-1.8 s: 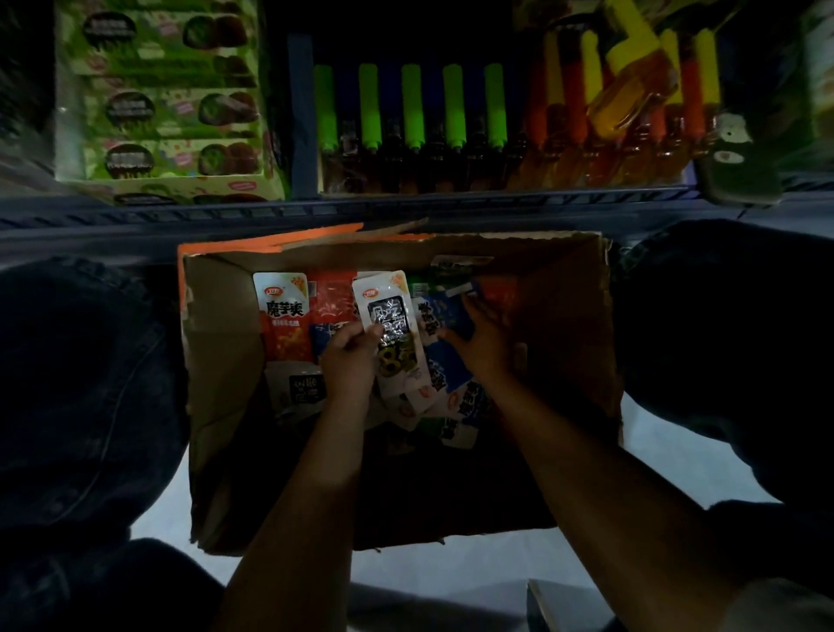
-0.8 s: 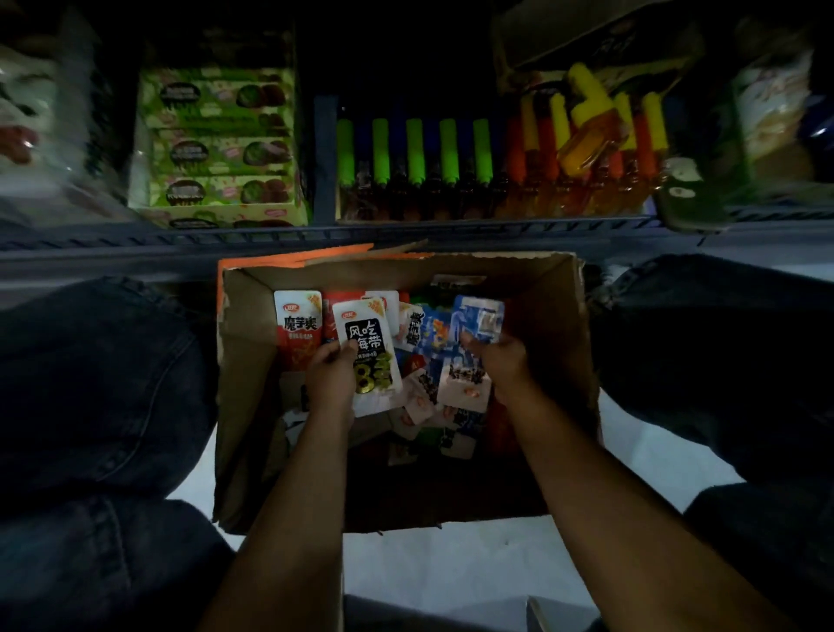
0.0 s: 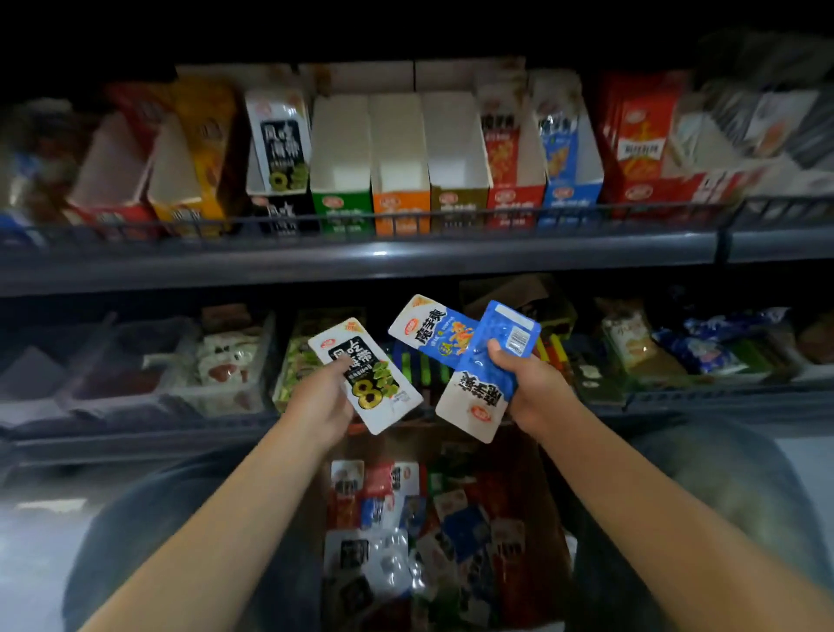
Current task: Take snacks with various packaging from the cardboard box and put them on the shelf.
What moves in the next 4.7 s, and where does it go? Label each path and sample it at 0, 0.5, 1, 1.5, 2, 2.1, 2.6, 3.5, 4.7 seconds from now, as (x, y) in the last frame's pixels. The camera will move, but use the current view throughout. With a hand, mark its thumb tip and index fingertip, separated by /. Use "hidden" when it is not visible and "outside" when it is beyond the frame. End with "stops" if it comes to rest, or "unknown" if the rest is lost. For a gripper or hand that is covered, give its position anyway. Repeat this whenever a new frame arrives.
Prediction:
white and black seaweed snack packets: (366, 375) (354, 338) (376, 363) (385, 363) (382, 359) (378, 354) (380, 353) (403, 320) (505, 104)
blue konjac snack packet: (489, 371) (458, 381) (503, 326) (441, 379) (439, 363) (445, 351) (472, 358) (462, 343) (561, 137)
blue konjac snack packet: (438, 331) (397, 333) (416, 350) (415, 349) (399, 345) (397, 341) (409, 367) (428, 336) hidden
left hand: (353, 364)/(366, 359) (375, 334)/(370, 324) (382, 337)/(385, 341) (398, 333)/(417, 349) (419, 362)/(419, 349) (412, 359)/(409, 344) (408, 353)/(405, 345) (431, 323)/(431, 309) (517, 103)/(514, 105)
right hand: (485, 350)/(480, 344) (455, 349)/(447, 349) (521, 288)/(495, 316) (446, 335)/(431, 314) (437, 357)/(429, 324) (456, 329)/(471, 294) (488, 329)/(526, 296) (454, 333)/(456, 319) (560, 123)/(570, 109)

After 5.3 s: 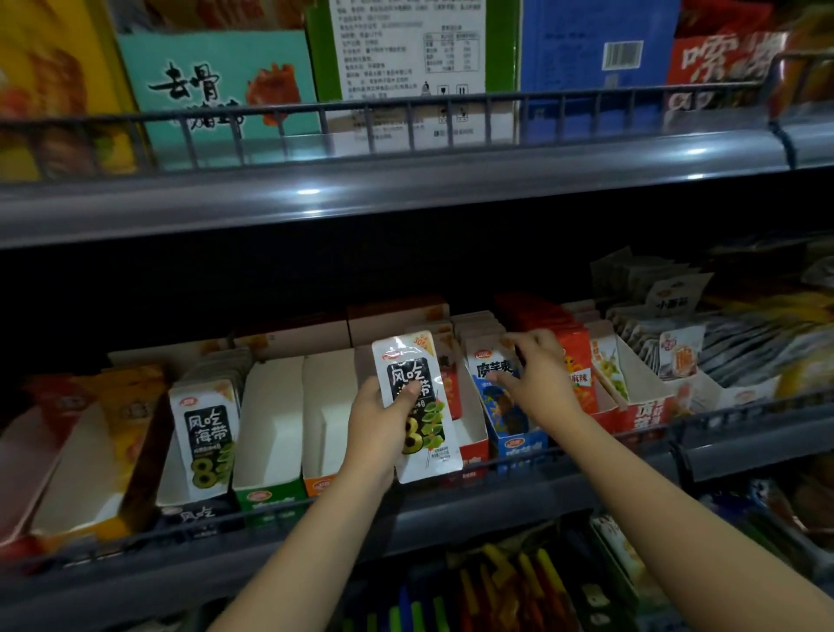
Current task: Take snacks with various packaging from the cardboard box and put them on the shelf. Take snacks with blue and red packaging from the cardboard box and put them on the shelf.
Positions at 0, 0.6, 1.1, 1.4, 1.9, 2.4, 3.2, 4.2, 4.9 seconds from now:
white and black seaweed snack packets: (417, 407) (258, 467) (170, 404) (185, 423) (194, 443) (171, 468) hidden hidden hidden
left hand: (416, 381)/(410, 375) (261, 432)/(262, 420) (165, 437)/(152, 405) (175, 446)/(163, 417) (185, 452)/(167, 424) (230, 596)/(238, 557) outside outside outside
right hand: (490, 374)/(505, 333) (295, 430)/(295, 439) (208, 380)/(205, 393) (217, 396)/(218, 409) (223, 426)/(240, 398) (271, 579)/(280, 548) outside outside outside

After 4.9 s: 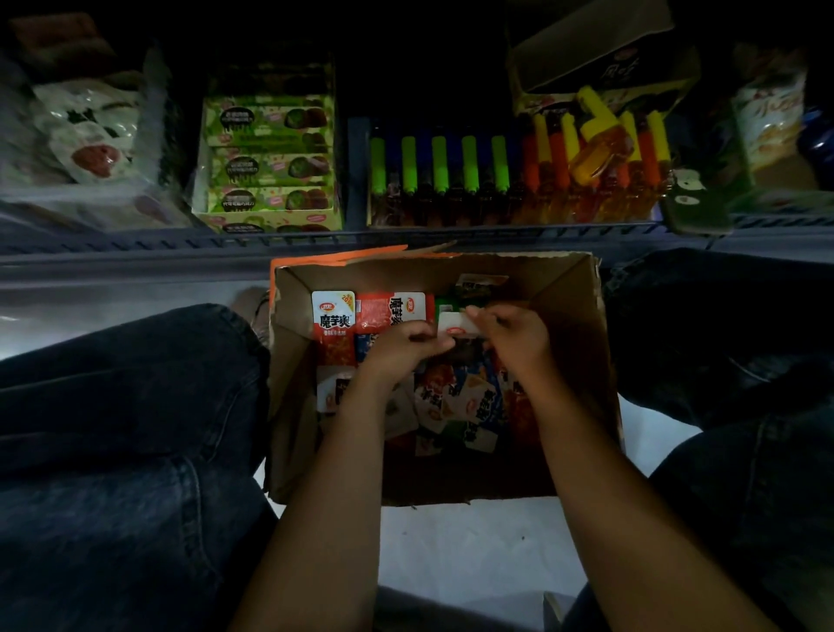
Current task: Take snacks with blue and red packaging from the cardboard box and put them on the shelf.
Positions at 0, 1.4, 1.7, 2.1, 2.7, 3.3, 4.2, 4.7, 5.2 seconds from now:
blue konjac snack packet: (459, 331) (482, 360) (497, 342) (474, 352) (471, 366) (478, 370) (493, 359) (484, 372) (489, 384)
red konjac snack packet: (391, 310) (401, 316) (426, 302) (430, 345) (435, 355) (444, 354) (466, 345) hidden hidden
red konjac snack packet: (335, 327) (335, 327) (335, 327) (335, 327) (332, 322) (371, 327) (426, 336) (450, 351) (456, 359)
left hand: (449, 332)/(446, 336) (421, 336)/(421, 329) (425, 290)/(418, 309) (410, 290)/(414, 304) (371, 325)/(355, 317) (368, 333)/(355, 319) (423, 302)/(419, 300) (439, 319)/(430, 320) (379, 338)/(363, 323)
right hand: (470, 308)/(467, 322) (488, 336)/(488, 340) (506, 322)/(504, 325) (477, 318)/(470, 324) (450, 334)/(455, 331) (461, 335)/(465, 336) (480, 325)/(478, 322) (459, 336)/(456, 329) (455, 341)/(464, 347)

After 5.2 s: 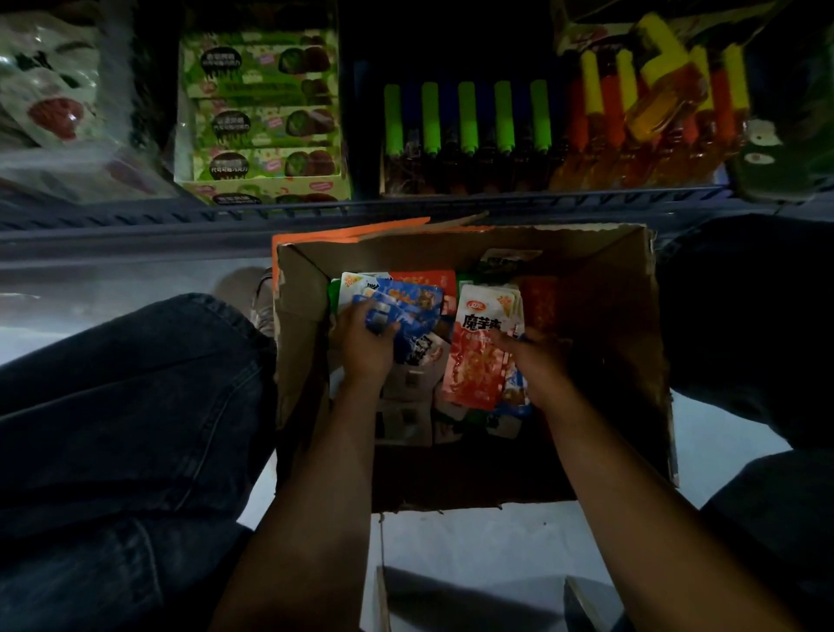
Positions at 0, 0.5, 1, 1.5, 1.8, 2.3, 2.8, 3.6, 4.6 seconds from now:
blue konjac snack packet: (516, 371) (514, 372) (534, 376) (554, 368) (610, 352) outside hidden hidden outside
red konjac snack packet: (481, 345) (478, 347) (498, 352) (522, 335) (567, 307) outside hidden hidden hidden
blue konjac snack packet: (407, 339) (417, 343) (434, 353) (447, 319) (465, 273) (569, 39) outside hidden hidden
left hand: (393, 321)/(376, 303) (404, 330)/(390, 302) (424, 338)/(442, 324) (448, 308)/(439, 306) (459, 251)/(443, 252) (497, 16)/outside outside unknown
right hand: (479, 325)/(487, 330) (481, 330)/(486, 326) (503, 335)/(508, 332) (526, 322)/(530, 316) (575, 286)/(574, 273) outside unknown

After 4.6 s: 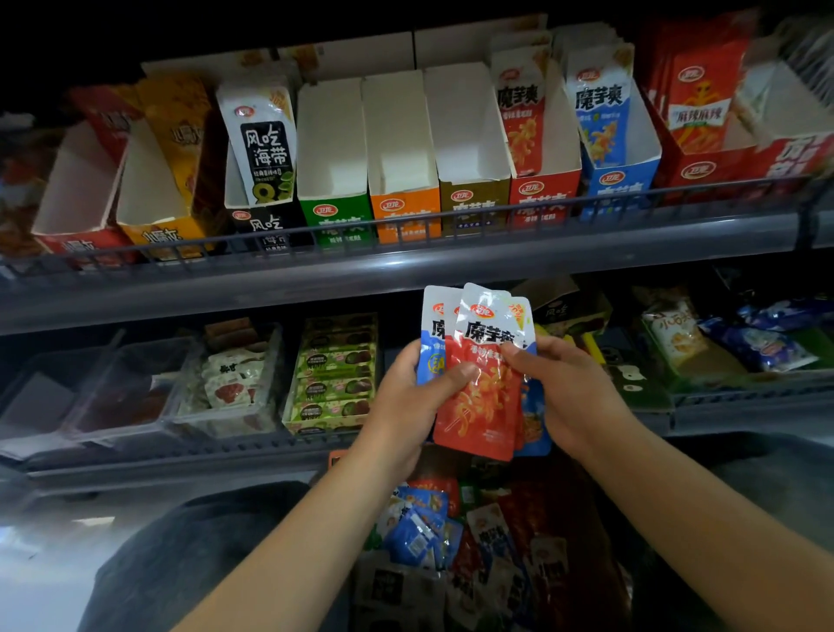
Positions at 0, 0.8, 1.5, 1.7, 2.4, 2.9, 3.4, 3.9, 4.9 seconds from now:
blue konjac snack packet: (532, 388) (520, 361) (528, 322) (544, 269) (661, 5) (614, 109) (614, 107) (606, 96) (606, 96)
red konjac snack packet: (482, 374) (456, 363) (434, 333) (427, 290) (494, 237) (500, 243) (500, 248) (501, 249) (512, 188)
left hand: (473, 362)/(466, 341) (446, 358)/(450, 349) (432, 325)/(423, 307) (425, 283)/(414, 265) (496, 225)/(475, 203) (504, 232)/(477, 205) (504, 236)/(476, 211) (500, 244)/(473, 216) (501, 222)/(488, 172)
right hand: (498, 342)/(498, 340) (514, 334)/(526, 314) (539, 297)/(534, 291) (557, 245)/(555, 238) outside (629, 91)/(642, 64) (627, 106)/(647, 61) (504, 228)/(502, 220) (507, 154)/(506, 141)

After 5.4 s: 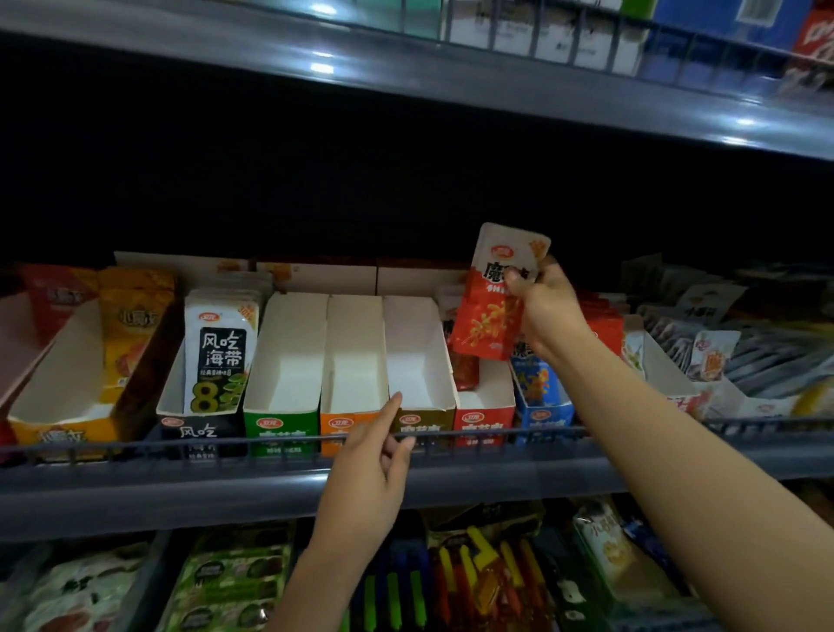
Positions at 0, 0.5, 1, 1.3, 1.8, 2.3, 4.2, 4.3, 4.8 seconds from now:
red konjac snack packet: (498, 293) (469, 342) (469, 347) (466, 343) (466, 344) (472, 346) hidden hidden hidden
left hand: (410, 430)/(395, 374) (403, 426)/(399, 382) (404, 432)/(399, 383) (402, 430)/(396, 382) (400, 436)/(392, 380) (389, 610)/(389, 559) outside outside outside
right hand: (503, 273)/(509, 256) (475, 314)/(479, 292) (488, 323)/(477, 282) (482, 301)/(471, 289) (481, 314)/(482, 291) (450, 586)/(455, 548) outside outside outside

